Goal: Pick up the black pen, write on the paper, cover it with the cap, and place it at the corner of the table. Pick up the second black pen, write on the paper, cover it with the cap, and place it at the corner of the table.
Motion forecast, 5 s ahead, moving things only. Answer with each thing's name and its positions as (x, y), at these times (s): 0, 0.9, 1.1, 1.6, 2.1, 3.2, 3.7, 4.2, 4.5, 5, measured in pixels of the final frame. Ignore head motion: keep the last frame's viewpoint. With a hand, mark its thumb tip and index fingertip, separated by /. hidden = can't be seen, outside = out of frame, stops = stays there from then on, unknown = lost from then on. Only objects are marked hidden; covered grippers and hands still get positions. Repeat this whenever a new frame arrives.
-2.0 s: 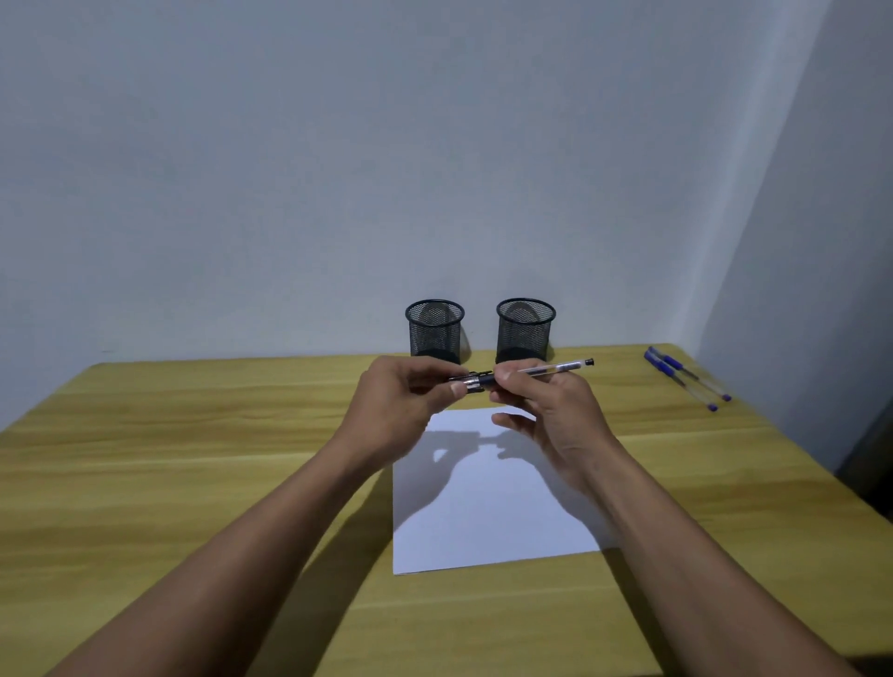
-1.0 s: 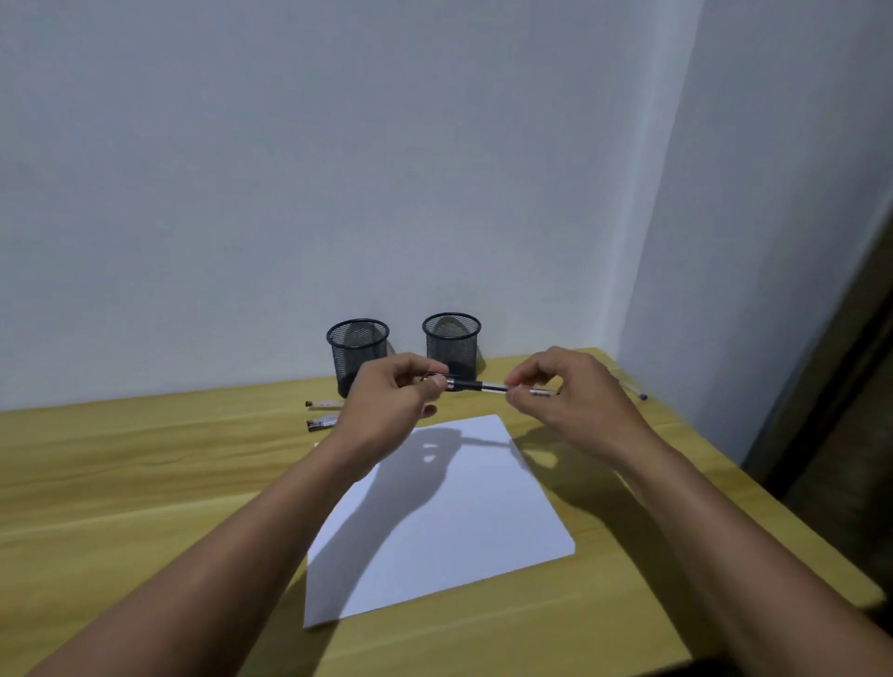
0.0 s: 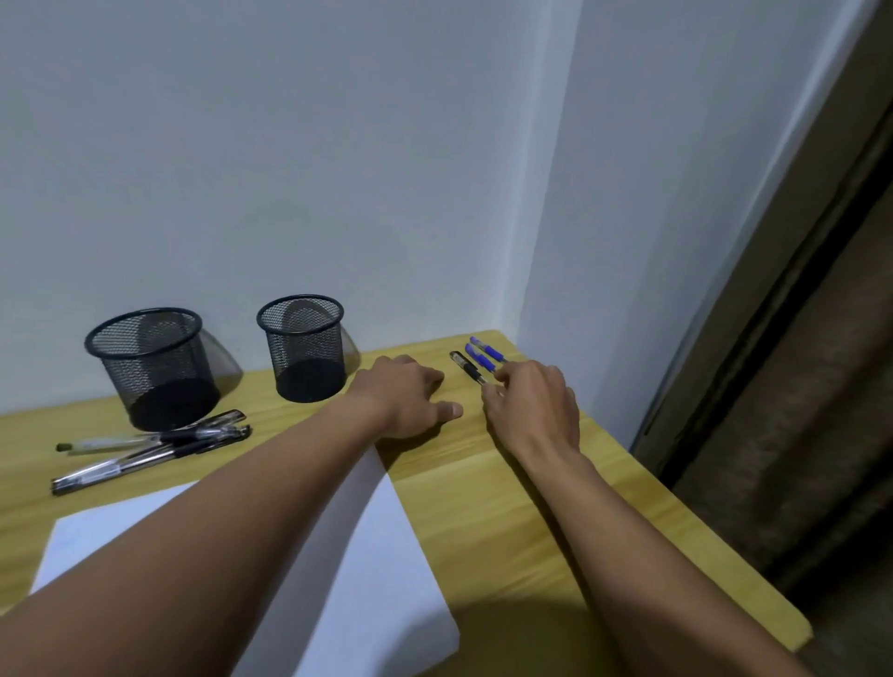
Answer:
black pen with white barrel: (142, 441) (142, 441) (133, 445) (101, 436) outside (117, 430) (105, 556) (114, 563) (116, 561) (109, 566)
clear pen cap with black clip: (220, 431) (220, 431) hidden hidden hidden outside (22, 514) outside stops
left hand: (465, 404)/(441, 368) (58, 448)/(74, 436) (37, 444)/(63, 414) (28, 448)/(56, 426) outside outside outside outside outside outside
right hand: (495, 379)/(499, 381) (238, 430)/(235, 401) (218, 431)/(209, 431) (208, 414)/(181, 413) (79, 450)/(80, 449) (77, 446)/(74, 456) (44, 569)/(37, 587) (55, 585)/(45, 611) (44, 598)/(72, 608) (42, 594)/(72, 606)

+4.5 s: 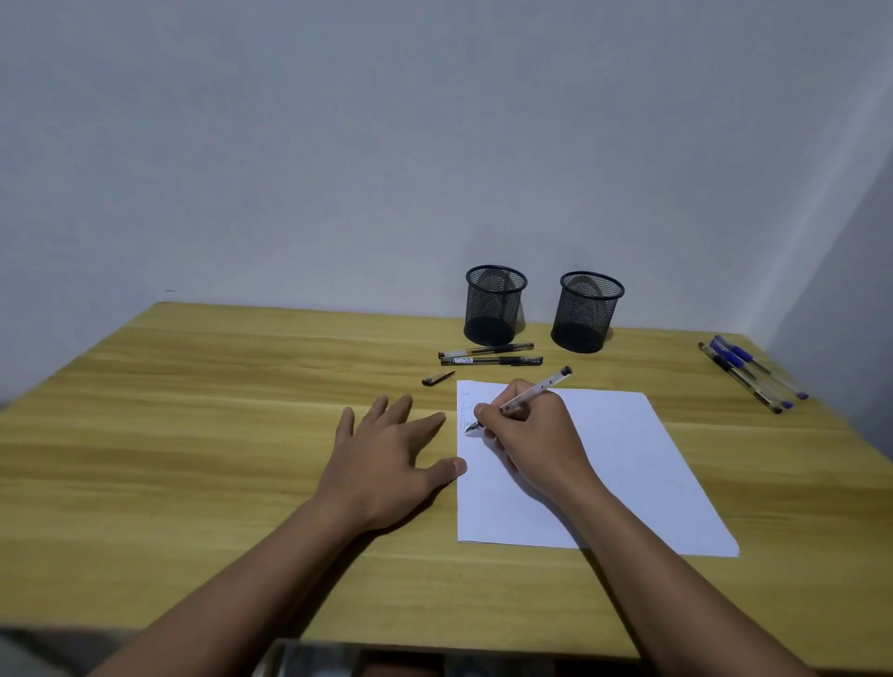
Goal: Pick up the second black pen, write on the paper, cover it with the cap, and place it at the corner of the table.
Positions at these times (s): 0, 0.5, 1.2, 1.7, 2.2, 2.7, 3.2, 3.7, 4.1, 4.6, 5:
black pen with white barrel: (522, 398) (517, 400) (522, 404) (529, 402) (538, 385) (596, 387) (632, 361) (648, 358) (641, 360) (646, 367) (751, 375)
clear pen cap with black clip: (438, 378) (438, 378) (438, 378) (438, 378) (438, 378) (438, 382) (531, 359) (560, 356) (557, 360) (578, 347) (693, 347)
left hand: (464, 457)/(443, 406) (463, 457)/(443, 406) (463, 457)/(441, 406) (463, 456)/(443, 406) (456, 428)/(442, 411) (429, 373)/(429, 375) (513, 359)/(521, 354) (545, 356)/(555, 348) (547, 363)/(556, 357) (571, 345)/(585, 340) (681, 358)/(657, 337)
right hand: (476, 407)/(485, 418) (474, 405)/(485, 417) (479, 415)/(489, 430) (487, 416)/(496, 432) (490, 388)/(500, 401) (550, 384)/(555, 391) (592, 354)/(591, 353) (597, 350)/(601, 352) (589, 355)/(590, 354) (664, 382)/(668, 381) (773, 391)/(762, 400)

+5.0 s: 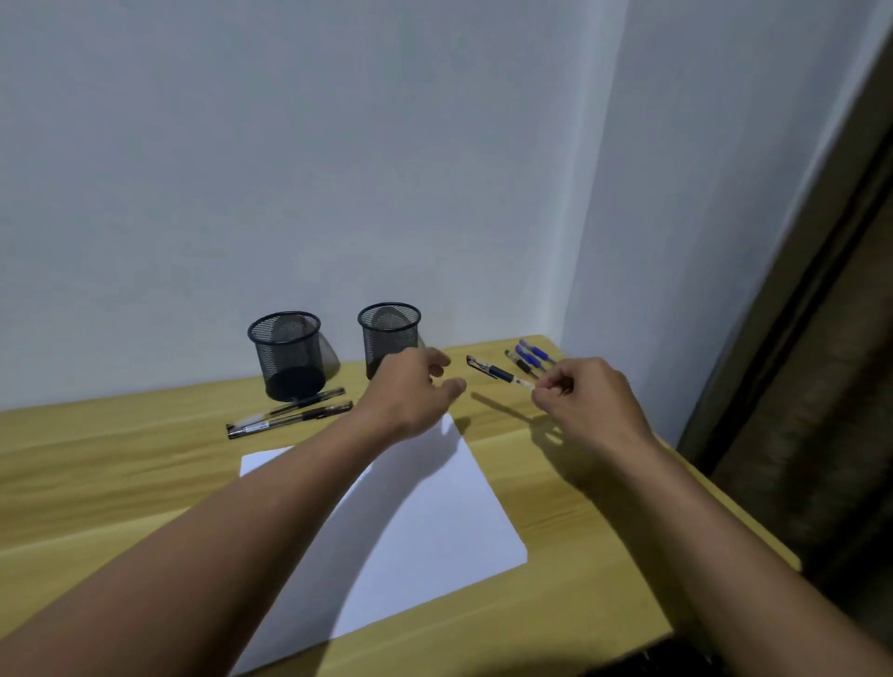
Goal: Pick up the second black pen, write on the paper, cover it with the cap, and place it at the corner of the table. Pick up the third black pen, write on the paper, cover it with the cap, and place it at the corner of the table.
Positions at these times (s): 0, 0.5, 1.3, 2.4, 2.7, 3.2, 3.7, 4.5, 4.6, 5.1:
black pen with dark barrel: (290, 420) (290, 420) (290, 420) (277, 358) (341, 397) (326, 406) (324, 420) (319, 473) (320, 476) (306, 491)
clear pen cap with black clip: (479, 364) (515, 361) stops
clear pen cap with black clip: (336, 409) (336, 409) (336, 409) (292, 415) (274, 418) (249, 423) (248, 437) (215, 448) (222, 450) (215, 461)
left hand: (465, 378)/(449, 359) (513, 405)/(483, 385) (333, 409)/(333, 398) (216, 382)/(194, 341) (243, 420)/(258, 417) (229, 421)/(236, 412) (227, 429)/(236, 433) (211, 451)/(213, 446) (217, 453)/(218, 439) (227, 571)/(209, 514)
right hand: (545, 393)/(537, 403) (550, 380)/(551, 393) (406, 391)/(405, 375) (306, 390)/(308, 393) (298, 408)/(291, 413) (258, 418)/(253, 419) (266, 427)/(260, 430) (276, 490)/(266, 498) (277, 493)/(266, 501) (254, 513)/(263, 521)

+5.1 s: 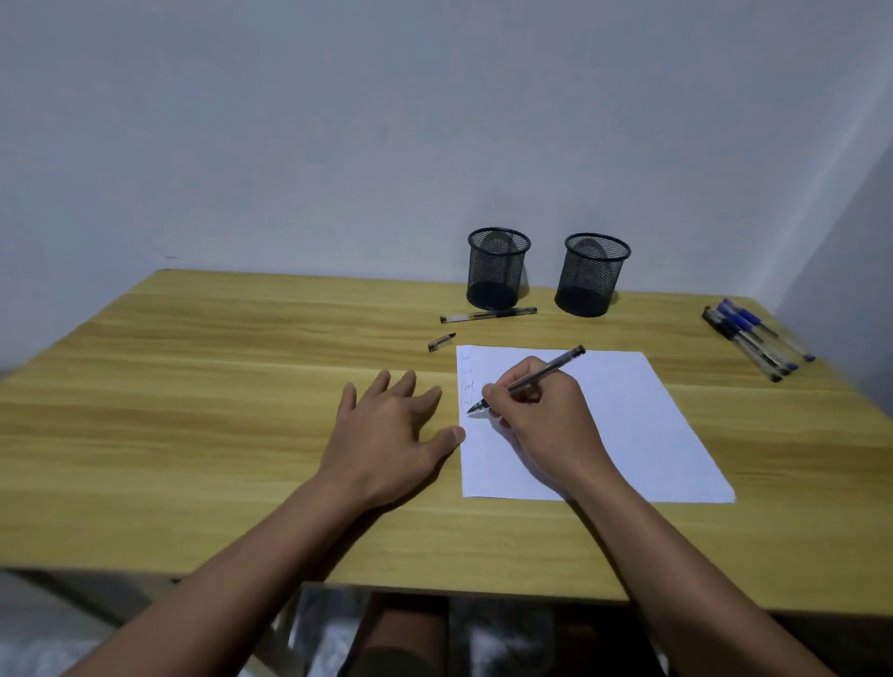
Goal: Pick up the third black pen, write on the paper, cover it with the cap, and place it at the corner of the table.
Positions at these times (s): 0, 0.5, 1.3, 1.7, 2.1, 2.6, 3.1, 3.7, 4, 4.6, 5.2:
black pen with dark barrel: (529, 380) (525, 381) (536, 382) (540, 378) (563, 358) (578, 343) (612, 322) (616, 322) (615, 323) (605, 322) outside
clear pen cap with black clip: (441, 342) (441, 342) (441, 342) (441, 342) (441, 342) (458, 331) (520, 325) (546, 320) (548, 325) (544, 317) (855, 348)
left hand: (462, 423)/(439, 379) (463, 423)/(440, 378) (462, 426)/(440, 379) (462, 424)/(439, 378) (446, 382)/(438, 378) (443, 334)/(449, 330) (508, 329)/(514, 320) (531, 322)/(532, 307) (532, 328)/(534, 313) (531, 321)/(532, 312) (803, 349)/(787, 337)
right hand: (485, 385)/(491, 393) (482, 387)/(489, 397) (499, 389)/(507, 402) (504, 385)/(510, 396) (523, 353)/(519, 362) (547, 337)/(545, 339) (581, 313)/(579, 314) (581, 314)/(577, 315) (576, 319)/(575, 320) (600, 326)/(594, 315) outside

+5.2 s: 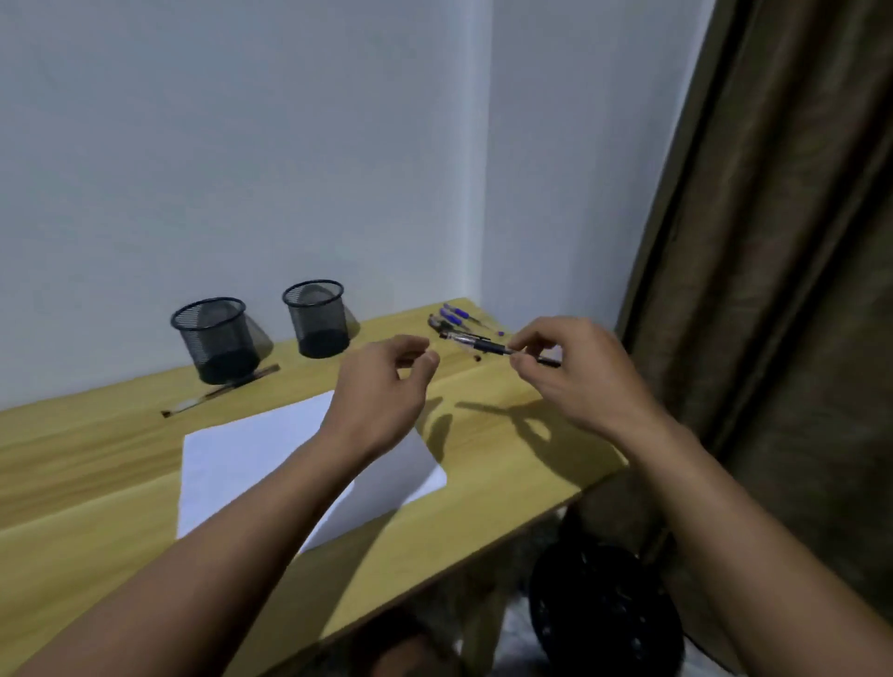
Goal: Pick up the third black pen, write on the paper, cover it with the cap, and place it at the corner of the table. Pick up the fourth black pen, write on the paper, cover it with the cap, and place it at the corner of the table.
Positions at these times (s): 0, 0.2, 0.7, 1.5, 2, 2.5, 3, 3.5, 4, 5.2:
black pen with dark barrel: (508, 352) (640, 376) (660, 532) (630, 570) hidden hidden hidden hidden hidden hidden
black pen with labeled barrel: (220, 391) (220, 391) (220, 391) (220, 391) (220, 391) (220, 391) (220, 391) (220, 391) (202, 396) (251, 355)
clear pen cap with black clip: (459, 338) (597, 354) (625, 502) (605, 549) hidden hidden hidden hidden hidden hidden
clear pen cap with black clip: (266, 371) (266, 371) (266, 371) (266, 371) (266, 371) (266, 371) (266, 371) (266, 371) (261, 380) (214, 371)
left hand: (433, 349)/(431, 340) (559, 385)/(545, 385) (613, 436)/(598, 393) (629, 440)/(617, 395) (629, 440)/(604, 383) (591, 396)/(564, 369) (330, 388)/(311, 361) (180, 409)/(165, 390) (162, 413)/(187, 405) (189, 379)/(190, 364)
right hand: (510, 355)/(504, 353) (648, 382)/(639, 378) (656, 535)/(651, 532) (633, 572)/(629, 573) (630, 559)/(636, 554) (679, 440)/(677, 432) (412, 361)/(417, 346) (262, 383)/(264, 365) (253, 384)/(251, 379) (218, 360)/(214, 368)

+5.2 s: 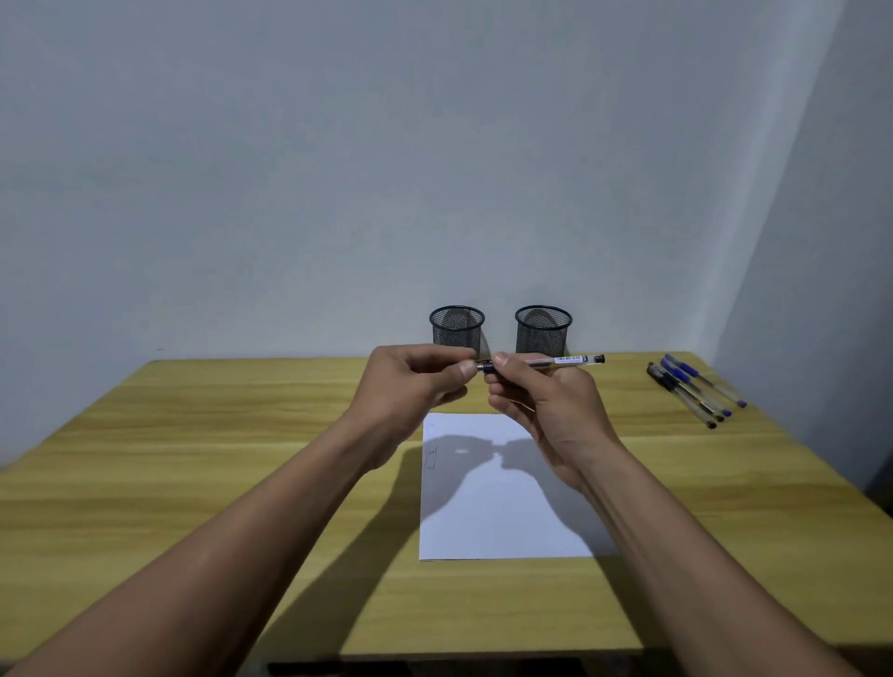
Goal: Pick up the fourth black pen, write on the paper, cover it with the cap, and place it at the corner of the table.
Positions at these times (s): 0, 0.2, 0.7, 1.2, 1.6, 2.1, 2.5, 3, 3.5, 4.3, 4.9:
black pen with labeled barrel: (541, 363) (526, 370) (507, 382) (497, 385) (515, 383) (474, 409) (464, 425) (445, 446) (452, 446) (461, 446) (494, 398)
clear pen cap with black clip: (479, 367) (467, 375) (457, 389) (449, 395) (399, 387) (421, 401) (415, 409) stops
left hand: (470, 370)/(470, 357) (458, 377)/(462, 370) (447, 388)/(452, 390) (440, 392)/(444, 398) (394, 389)/(399, 394) (424, 399)/(424, 395) (410, 418)/(413, 402) (423, 496)/(412, 448) (421, 496)/(412, 448) (423, 497)/(411, 448) (403, 401)/(402, 391)
right hand: (494, 359)/(490, 365) (483, 368)/(483, 373) (476, 384)/(477, 388) (468, 388)/(467, 391) (492, 378)/(493, 384) (458, 415)/(455, 423) (453, 429)/(450, 440) (433, 457)/(444, 472) (438, 455)/(449, 470) (447, 461)/(457, 474) (480, 401)/(478, 410)

